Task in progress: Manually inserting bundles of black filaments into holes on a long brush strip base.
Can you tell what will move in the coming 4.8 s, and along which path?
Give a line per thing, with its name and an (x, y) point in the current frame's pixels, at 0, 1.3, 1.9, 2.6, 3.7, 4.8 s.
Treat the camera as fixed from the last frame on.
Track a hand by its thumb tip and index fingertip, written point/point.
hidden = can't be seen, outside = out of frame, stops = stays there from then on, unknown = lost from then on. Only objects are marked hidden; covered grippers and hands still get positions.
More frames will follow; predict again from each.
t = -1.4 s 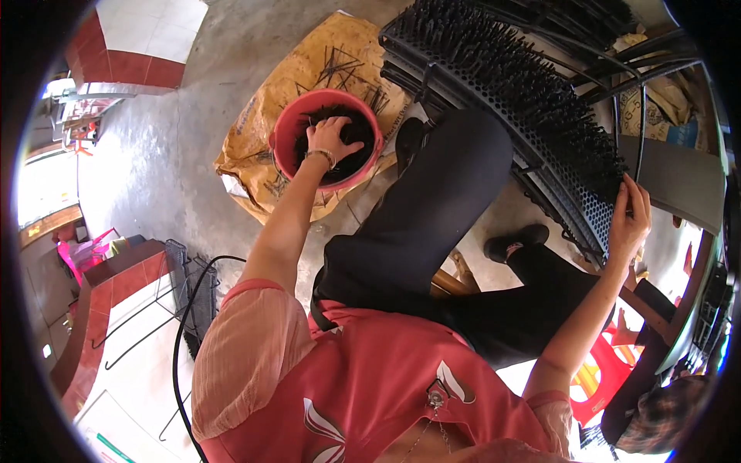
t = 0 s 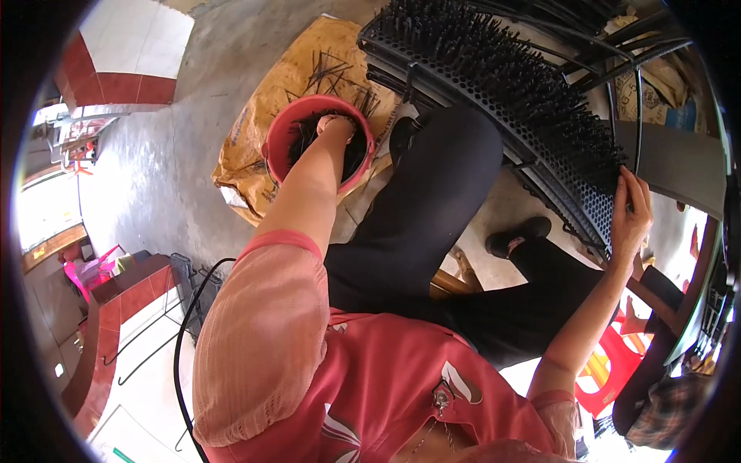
bundle of black filaments: hidden hidden (337, 123) (302, 133) (279, 146) (553, 248)
left hand: (341, 140)/(339, 131) (349, 142)/(332, 135) (349, 130)/(334, 123) (313, 126)/(308, 124) (261, 127)/(267, 136) (579, 216)/(569, 237)
right hand: (626, 181)/(625, 168) (625, 182)/(624, 170) (631, 179)/(633, 167) (630, 178)/(632, 168) (632, 180)/(632, 169) (667, 225)/(671, 213)

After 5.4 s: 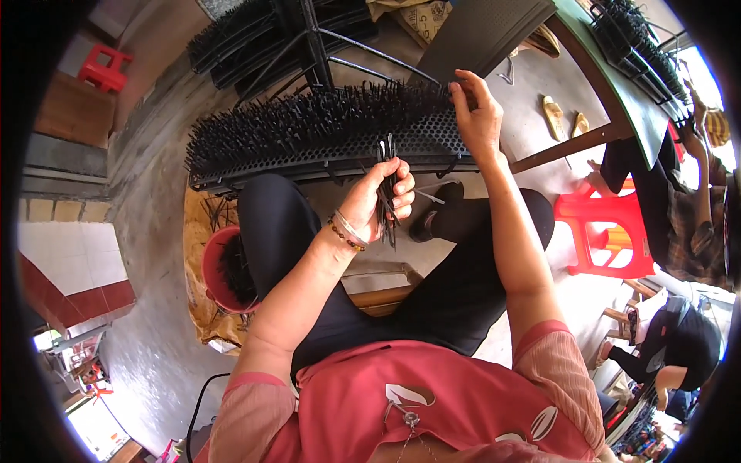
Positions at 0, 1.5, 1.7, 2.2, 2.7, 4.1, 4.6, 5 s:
bundle of black filaments: (387, 193) (356, 180) (368, 184) (373, 188) (357, 177) (400, 199) (401, 208) (402, 201)
single black filament: hidden hidden hidden hidden (391, 138) (480, 93) hidden hidden
left hand: (396, 157)/(398, 178) (349, 144)/(359, 158) (361, 148)/(371, 162) (370, 152)/(378, 164) (343, 140)/(354, 148) (411, 179)/(419, 192) (418, 191)/(424, 208) (417, 187)/(425, 204)
right hand: (456, 85)/(460, 74) (442, 117)/(438, 100) (453, 96)/(449, 83) (446, 106)/(447, 97) (398, 155)/(387, 140) (489, 79)/(486, 73) (474, 80)/(475, 71) (459, 86)/(458, 80)

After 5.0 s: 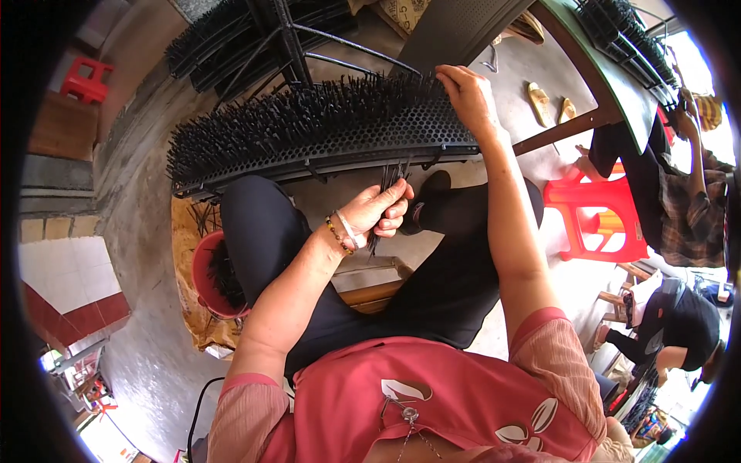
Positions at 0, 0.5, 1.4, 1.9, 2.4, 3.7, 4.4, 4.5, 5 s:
left hand: (402, 181)/(411, 198) (402, 182)/(411, 188) (397, 172)/(409, 177) (397, 175)/(409, 180) (401, 178)/(411, 182) (392, 167)/(412, 172) stops
right hand: (441, 76)/(440, 70) (441, 89)/(427, 64) (486, 64)/(482, 63) (459, 67)/(461, 64) (445, 80)/(451, 73) (469, 70)/(472, 65) (453, 76)/(458, 71) (454, 77)/(456, 73) (453, 82)/(452, 76)

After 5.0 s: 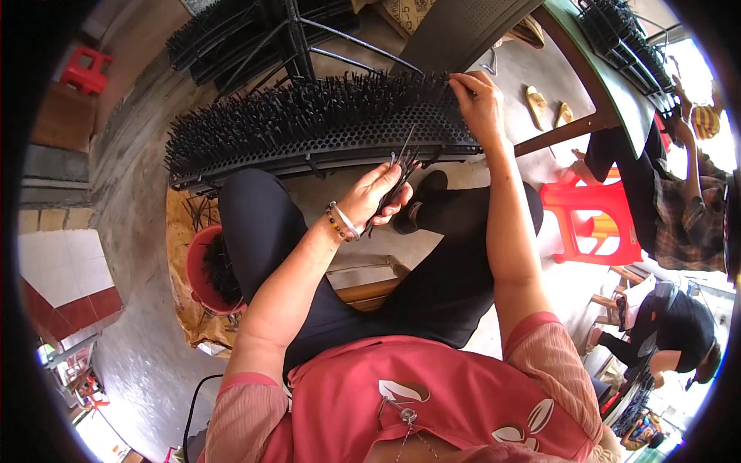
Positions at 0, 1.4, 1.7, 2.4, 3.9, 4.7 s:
left hand: (396, 166)/(416, 167) (400, 184)/(410, 181) (407, 183)/(415, 187) (401, 176)/(413, 181) (405, 179)/(416, 182) (403, 183)/(414, 181)
right hand: (454, 82)/(454, 77) (481, 69)/(482, 67) (472, 71)/(475, 69) (464, 85)/(467, 77) (478, 72)/(470, 71) (444, 76)/(444, 72)

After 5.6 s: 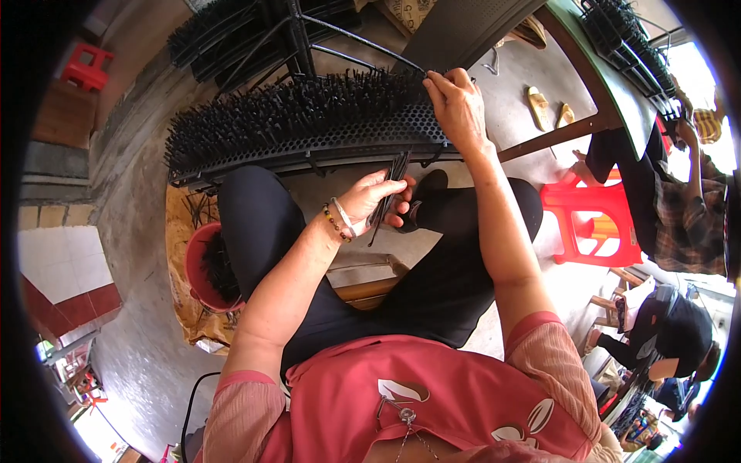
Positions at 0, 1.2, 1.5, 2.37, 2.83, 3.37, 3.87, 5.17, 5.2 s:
bundle of black filaments: (389, 190) (391, 178) (391, 178) (391, 177) (387, 166) (385, 166) (387, 162) (385, 172) (385, 172)
single black filament: hidden hidden hidden hidden (402, 135) (418, 122) hidden hidden hidden
left hand: (403, 182)/(412, 184) (404, 178)/(412, 180) (405, 178)/(412, 180) (404, 179)/(413, 180) (400, 169)/(410, 168) (397, 162)/(411, 164) (399, 161)/(406, 166) (401, 166)/(406, 173) (400, 166)/(406, 174)
right hand: (431, 83)/(433, 76) (436, 83)/(439, 77) (435, 82)/(437, 82) (430, 84)/(433, 83) (414, 117)/(409, 125) (436, 91)/(426, 99) (406, 115)/(402, 122) (452, 73)/(457, 70) (451, 73)/(457, 70)

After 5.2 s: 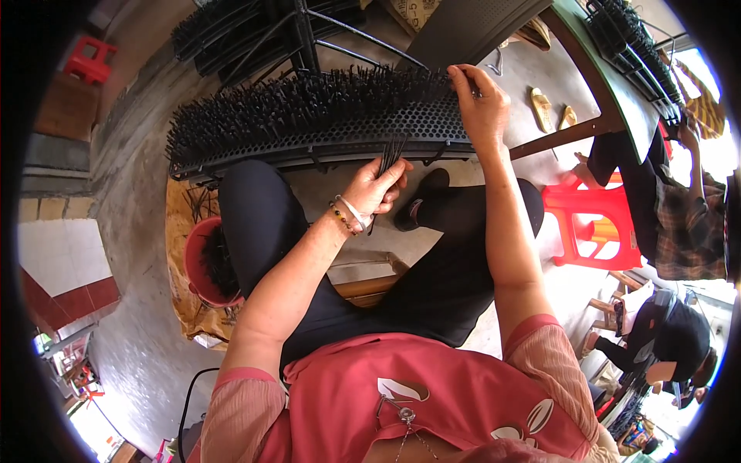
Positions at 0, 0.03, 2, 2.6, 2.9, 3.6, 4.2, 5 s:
left hand: (402, 163)/(408, 171) (402, 163)/(407, 171) (399, 166)/(404, 172) (400, 165)/(405, 172) (400, 166)/(406, 174) (396, 166)/(404, 162) (396, 163)/(402, 164) (393, 155)/(402, 155)
right hand: (455, 71)/(460, 69) (454, 71)/(460, 68) (436, 74)/(446, 73) (436, 71)/(440, 71) (434, 71)/(437, 74) (441, 74)/(446, 62) (436, 85)/(438, 70) (406, 117)/(405, 125)

